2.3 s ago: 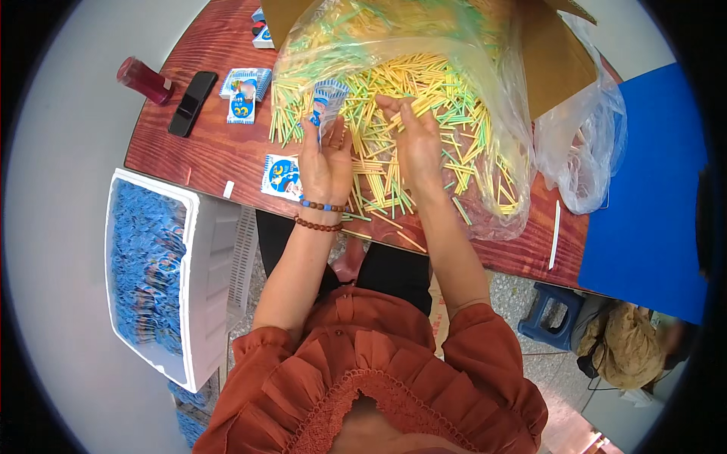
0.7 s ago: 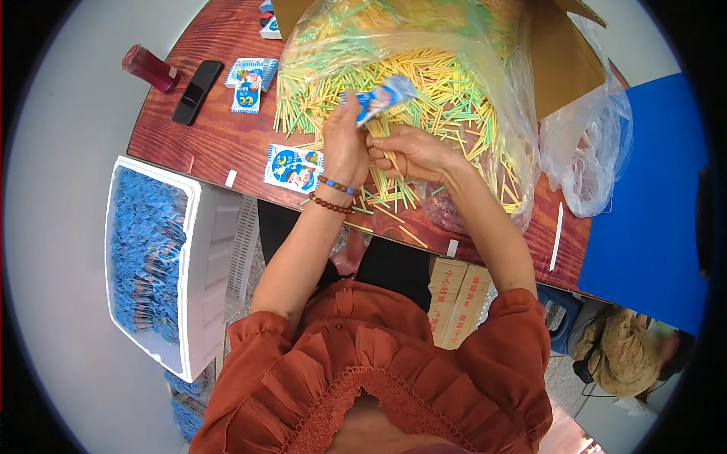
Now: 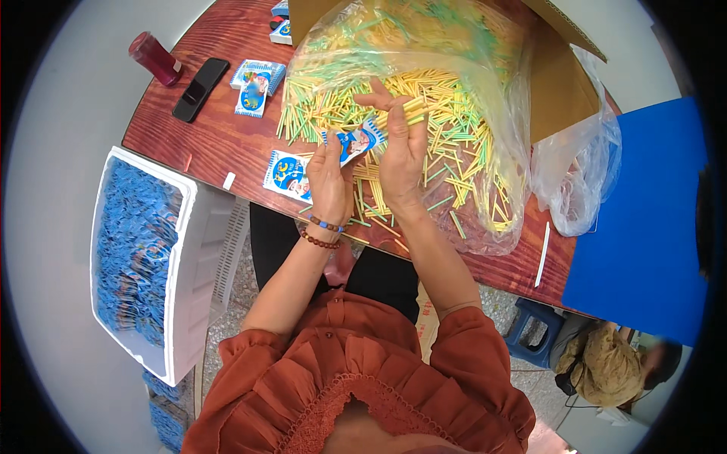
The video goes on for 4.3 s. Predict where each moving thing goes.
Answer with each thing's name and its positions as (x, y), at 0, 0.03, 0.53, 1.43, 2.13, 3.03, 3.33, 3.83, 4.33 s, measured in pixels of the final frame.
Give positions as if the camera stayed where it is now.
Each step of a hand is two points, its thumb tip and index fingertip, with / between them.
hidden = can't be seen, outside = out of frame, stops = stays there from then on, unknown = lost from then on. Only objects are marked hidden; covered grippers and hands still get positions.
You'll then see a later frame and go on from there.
blue and white candy packet: (354, 142) (355, 142) (355, 137) (325, 136) (332, 139) (247, 105) stops
blue and white candy packet: (291, 175) (291, 175) (291, 175) (291, 175) (291, 175) (291, 175) (291, 175) (294, 160) (335, 160)
bunch of yellow and green candy sticks: (402, 113) (401, 113) (381, 122) hidden hidden hidden hidden hidden hidden
left hand: (331, 135)/(347, 134) (331, 135)/(347, 134) (332, 131)/(351, 128) (301, 135)/(317, 128) (309, 136)/(329, 125) (230, 125)/(233, 118) (241, 122)/(243, 117) (244, 136)/(247, 128) (323, 149)/(324, 143)
right hand: (403, 105)/(376, 100) (401, 105)/(375, 100) (394, 121)/(382, 95) (392, 166)/(397, 163) (356, 124)/(357, 120) (262, 85)/(267, 80) (286, 92)/(294, 81) (324, 157)/(331, 156) (356, 152)/(354, 155)

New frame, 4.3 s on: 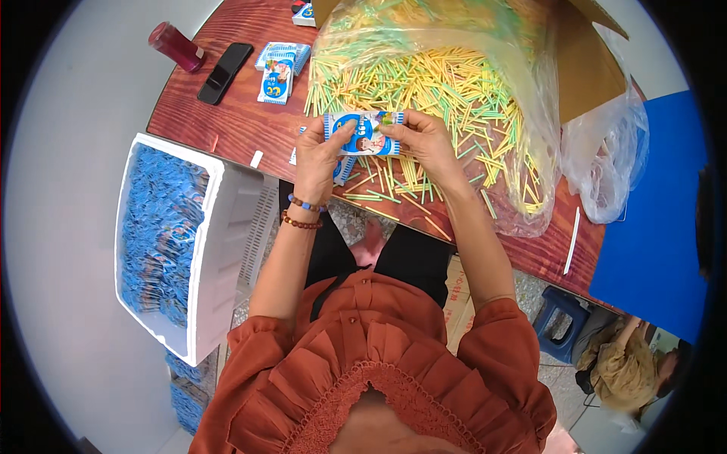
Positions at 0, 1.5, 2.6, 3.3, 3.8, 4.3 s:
blue and white candy packet: (363, 133) (366, 127) (383, 119) (387, 120) (391, 114) (383, 110)
bunch of yellow and green candy sticks: hidden hidden (469, 85) (443, 97) (425, 102) hidden
left hand: (351, 124)/(352, 118) (334, 127)/(349, 133) (358, 119)/(372, 128) (365, 113)/(381, 115) (367, 110)/(382, 109) (359, 108)/(378, 105)
right hand: (384, 127)/(383, 130) (442, 103)/(451, 97) (465, 76)/(449, 83) (437, 90)/(422, 78) (454, 84)/(427, 59) (416, 80)/(410, 55)

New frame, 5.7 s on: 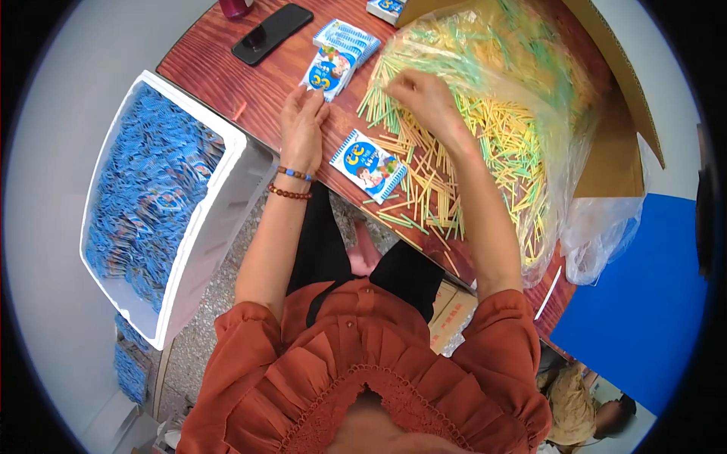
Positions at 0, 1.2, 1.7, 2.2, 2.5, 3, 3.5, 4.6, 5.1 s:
blue and white candy packet: (369, 165) (427, 162) (439, 168) (448, 172) (438, 167) (425, 160) (428, 160) (438, 155) (455, 152)
bunch of yellow and green candy sticks: hidden hidden hidden hidden hidden hidden (522, 123) (495, 156) (498, 158)
left hand: (317, 91)/(310, 87) (410, 145)/(415, 141) (410, 150)/(416, 147) (419, 149)/(429, 157) (407, 146)/(416, 156) (395, 143)/(406, 152) (397, 144)/(408, 151) (409, 141)/(424, 140) (424, 139)/(438, 140)
right hand: (382, 94)/(396, 92) (442, 163)/(440, 164) (458, 163)/(448, 162) (456, 194)/(452, 179) (507, 146)/(508, 137) (517, 130)/(517, 121) (519, 123)/(519, 120) (496, 149)/(476, 126) (530, 147)/(504, 112)

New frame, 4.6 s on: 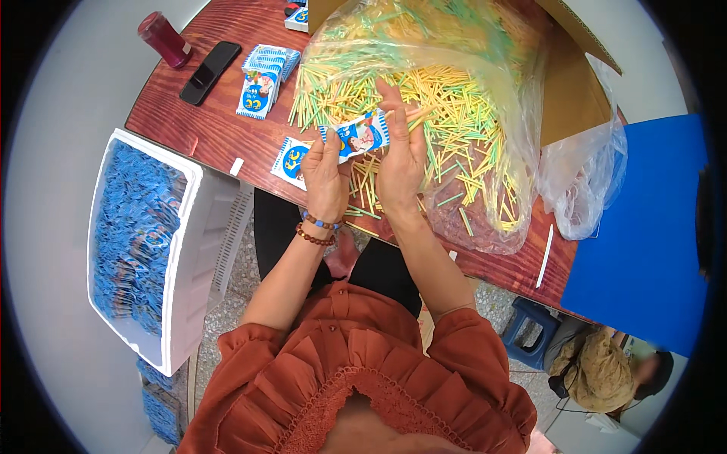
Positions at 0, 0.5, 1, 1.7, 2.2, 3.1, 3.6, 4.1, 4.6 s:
blue and white candy packet: (357, 136) (375, 129) (375, 128) (350, 109) (298, 101) (256, 101) stops
blue and white candy packet: (294, 162) (294, 162) (294, 162) (294, 162) (294, 162) (294, 162) (305, 155) (313, 141) (355, 157)
left hand: (330, 133)/(346, 128) (346, 127)/(361, 124) (347, 125)/(362, 123) (331, 121)/(343, 109) (290, 118)/(293, 105) (247, 121)/(245, 116) (295, 146)/(283, 129) (299, 133)/(300, 124) (319, 139)/(326, 138)
right hand: (403, 110)/(383, 96) (443, 97)/(409, 74) (432, 102)/(407, 77) (420, 129)/(435, 105) (315, 94)/(310, 96) (325, 159)/(337, 150) (325, 147)/(331, 140) (331, 137)/(330, 133) (373, 140)/(363, 144)

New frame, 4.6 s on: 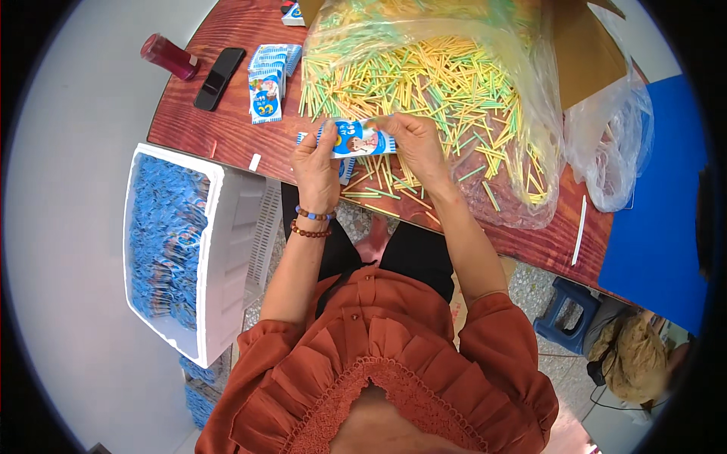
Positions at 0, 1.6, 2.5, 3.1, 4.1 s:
bunch of yellow and green candy sticks: hidden hidden (453, 76) (476, 52) (490, 62)
left hand: (328, 126)/(336, 123) (333, 123)/(349, 128) (328, 124)/(344, 125) (329, 126)/(342, 124) (337, 117)/(353, 118)
right hand: (381, 120)/(373, 125) (482, 85)/(480, 76) (459, 81)/(449, 67) (471, 56)/(469, 50) (488, 52)/(479, 49)

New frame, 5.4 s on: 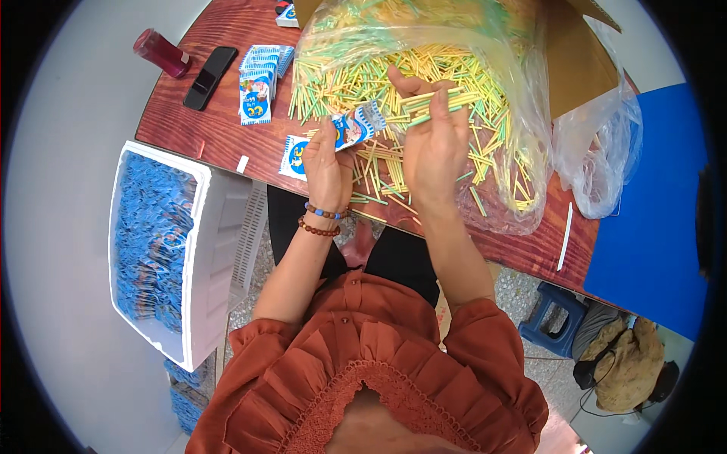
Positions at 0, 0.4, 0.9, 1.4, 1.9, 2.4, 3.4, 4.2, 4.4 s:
blue and white candy packet: (354, 126) (353, 129) (342, 110) (294, 97) (261, 106) stops
blue and white candy packet: (300, 158) (300, 158) (300, 158) (300, 158) (300, 158) (302, 152) (347, 134) (355, 132) (345, 131)
bunch of yellow and green candy sticks: (438, 103) (406, 117) hidden hidden hidden hidden hidden hidden hidden
left hand: (325, 121)/(346, 120) (324, 123)/(346, 122) (315, 114)/(335, 101) (266, 120)/(276, 108) (246, 126)/(246, 119) (255, 129)/(252, 119) (319, 125)/(331, 129) (319, 128)/(335, 134) (314, 131)/(330, 132)
right hand: (440, 93)/(423, 83) (417, 109)/(404, 95) (363, 97)/(363, 69) (303, 94)/(300, 91) (298, 107)/(308, 94) (338, 139)/(344, 137) (397, 130)/(391, 125) (422, 68)/(436, 65) (414, 64)/(429, 59)

